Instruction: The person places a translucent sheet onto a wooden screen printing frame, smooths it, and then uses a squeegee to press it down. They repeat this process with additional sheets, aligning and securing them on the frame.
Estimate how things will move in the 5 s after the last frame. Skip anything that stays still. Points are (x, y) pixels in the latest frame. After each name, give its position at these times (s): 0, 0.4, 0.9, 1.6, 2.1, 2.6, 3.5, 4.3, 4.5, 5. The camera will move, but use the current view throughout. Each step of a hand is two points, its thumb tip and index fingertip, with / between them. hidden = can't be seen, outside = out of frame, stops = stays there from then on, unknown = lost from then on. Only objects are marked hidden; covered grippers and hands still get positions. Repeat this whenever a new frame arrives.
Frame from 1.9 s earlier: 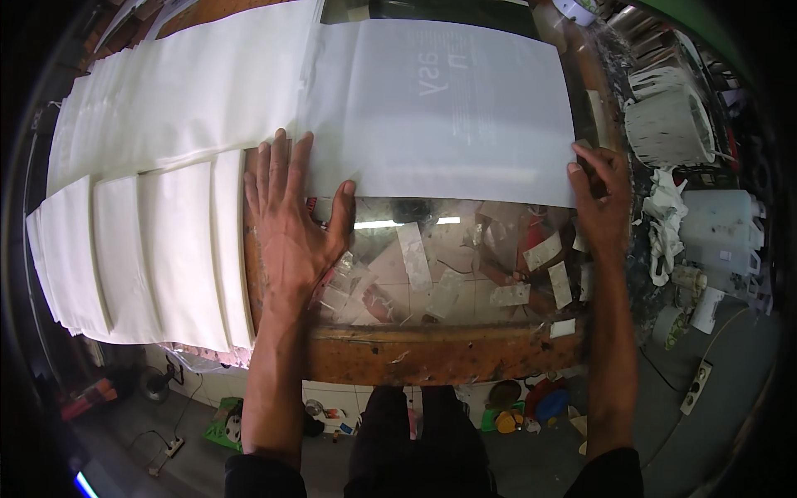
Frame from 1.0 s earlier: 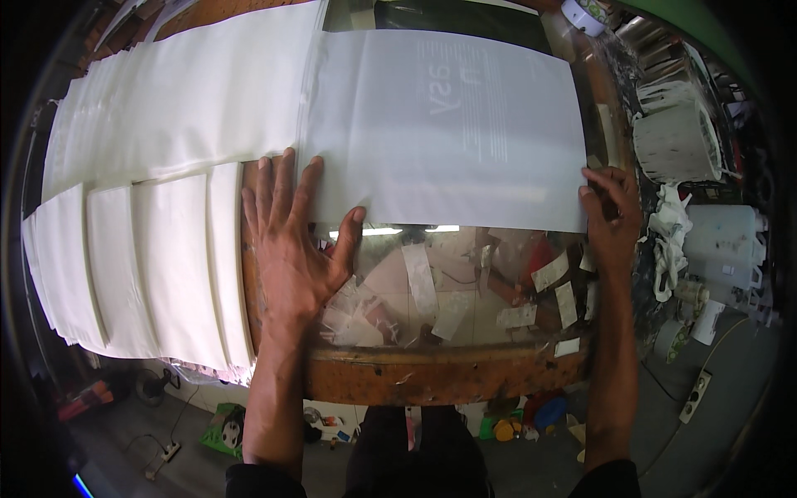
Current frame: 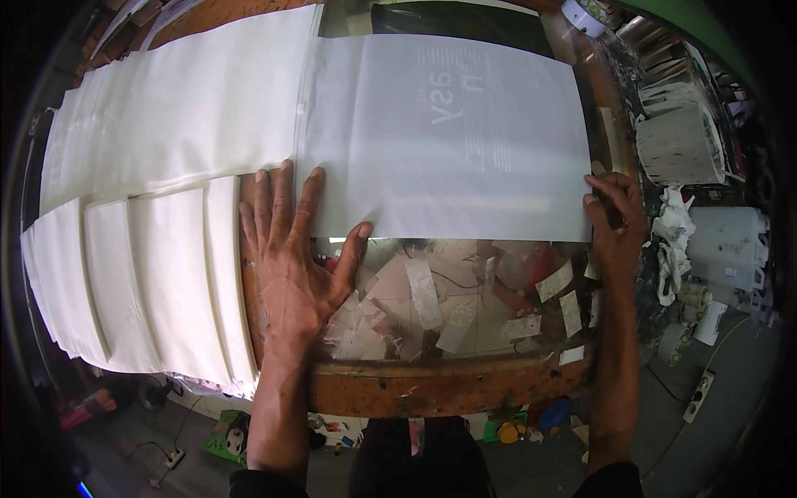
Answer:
left hand: (356, 228)/(316, 170) (364, 230)/(318, 170) (362, 228)/(314, 168) (358, 227)/(307, 164) (407, 164)/(379, 80) (382, 174)/(332, 88) (360, 232)/(324, 168) (354, 232)/(311, 171) (356, 230)/(313, 169) (363, 228)/(312, 169)

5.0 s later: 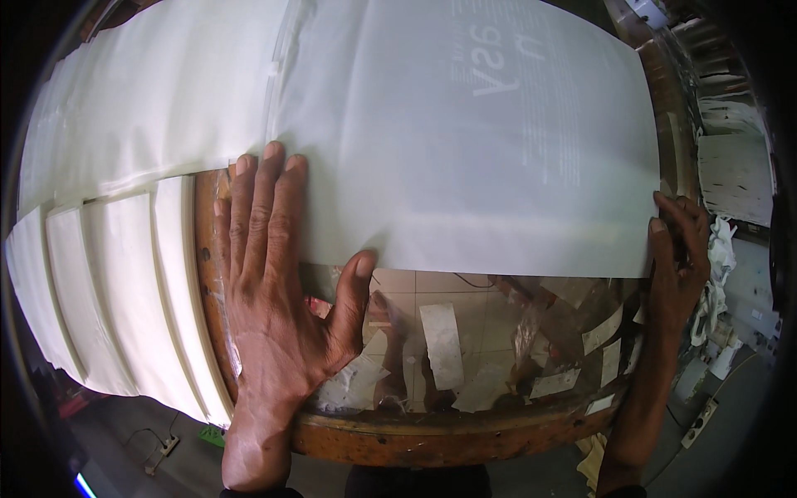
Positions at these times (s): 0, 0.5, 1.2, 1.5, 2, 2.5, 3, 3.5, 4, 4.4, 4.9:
left hand: (364, 250)/(292, 162) (358, 251)/(294, 161) (355, 251)/(294, 161) (352, 249)/(295, 162) (346, 246)/(289, 161) (344, 241)/(286, 160) (355, 243)/(296, 156) (364, 243)/(300, 155) (361, 248)/(300, 158) (362, 247)/(300, 158) (355, 242)/(292, 155)
right hand: (656, 229)/(658, 198) (655, 229)/(656, 199) (653, 229)/(655, 200) (652, 227)/(653, 198) (642, 226)/(646, 196) (636, 219)/(644, 190) (644, 219)/(645, 191) (650, 220)/(651, 194) (651, 221)/(651, 195) (651, 222)/(651, 196) (644, 223)/(648, 195)

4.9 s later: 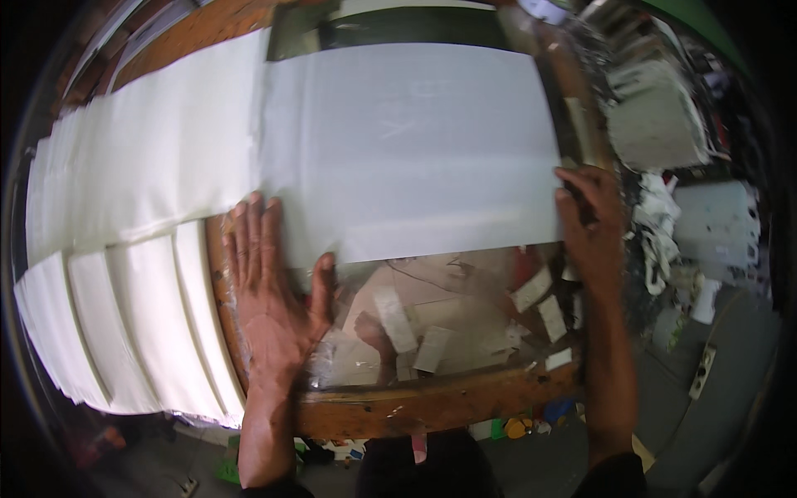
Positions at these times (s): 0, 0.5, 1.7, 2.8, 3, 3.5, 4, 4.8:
translucent printed plastic sheet: (411, 147) (434, 145) (409, 152) stops
left hand: (323, 254)/(271, 199) (317, 241)/(255, 188) (386, 479)/(378, 479) (374, 436)/(364, 426) (370, 435)/(360, 426) (379, 437)/(367, 425) (390, 409)/(383, 394) (325, 338)/(329, 300)
right hand: (564, 197)/(563, 173) (690, 235)/(680, 214) (470, 295)/(456, 289) (425, 257)/(416, 255) (419, 255)/(411, 253) (408, 252)/(401, 250) (403, 296)/(399, 293) (475, 381)/(478, 376)

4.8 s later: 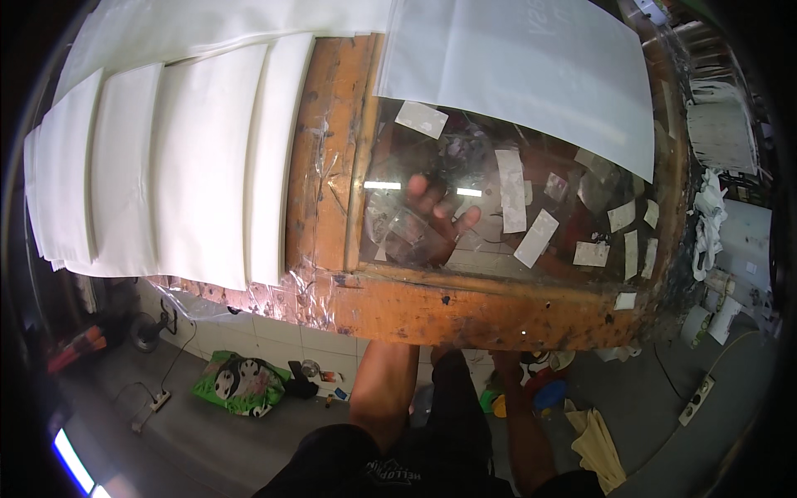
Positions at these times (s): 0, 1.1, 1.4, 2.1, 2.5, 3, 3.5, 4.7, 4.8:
translucent printed plastic sheet: (526, 60) (526, 60) (526, 60) (526, 60) (526, 60) (523, 129) hidden hidden hidden
small clear tape strip: hidden (582, 386) (652, 337) (677, 210) (657, 172) hidden hidden hidden hidden
crinkled clear tape piece: (405, 230) (415, 366) (387, 226) (350, 238) (390, 239) stops
left hand: (391, 224)/(413, 178) (403, 357)/(404, 350) (378, 219)/(372, 200) (344, 225)/(310, 191) (512, 156)/(484, 85) (580, 152)/(566, 89) (566, 156)/(535, 101) (580, 165)/(572, 97) (581, 165)/(575, 97)
right hand: (490, 340)/(493, 336) (575, 388)/(579, 380) (665, 335)/(671, 326) (690, 216)/(691, 205) (675, 172)/(672, 163) (634, 122)/(631, 121) (625, 112)/(627, 107) (621, 106)/(628, 95) (620, 105)/(628, 95)

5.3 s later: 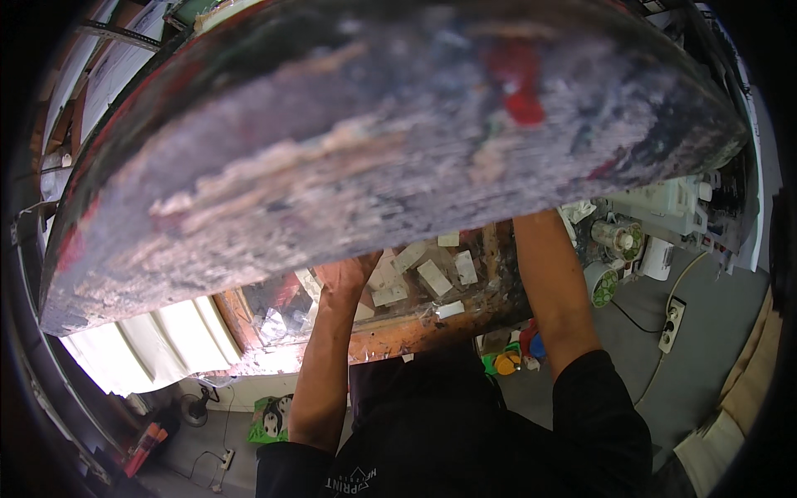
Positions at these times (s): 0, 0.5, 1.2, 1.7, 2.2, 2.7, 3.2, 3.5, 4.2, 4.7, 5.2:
right hand: (435, 108)/(447, 85) (436, 108)/(449, 83) (445, 110)/(459, 84) (451, 106)/(465, 78) (424, 102)/(439, 72) (414, 103)/(429, 71) (410, 102)/(425, 68) (414, 100)/(425, 71) (417, 112)/(427, 103) (416, 111)/(429, 106) (418, 113)/(414, 110)

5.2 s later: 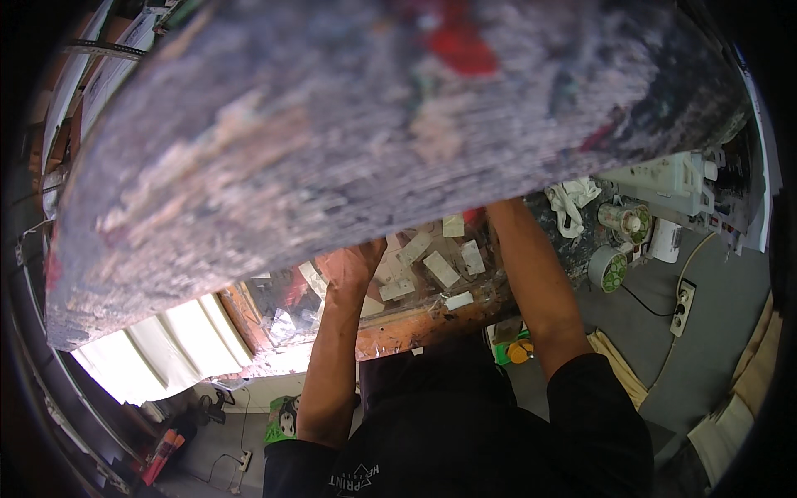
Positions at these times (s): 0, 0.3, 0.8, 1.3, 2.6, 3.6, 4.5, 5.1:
translucent printed plastic sheet: hidden hidden hidden (325, 202) hidden hidden (308, 165) (312, 167)
small clear tape strip: hidden hidden hidden hidden (439, 105) (441, 112) (451, 101) (465, 90)
right hand: (417, 105)/(412, 101) (419, 103)/(412, 101) (421, 104)/(416, 100) (436, 113)/(440, 93) (446, 95)/(446, 87) (451, 98)/(448, 88) (457, 92)/(459, 79) (465, 82)/(465, 76)

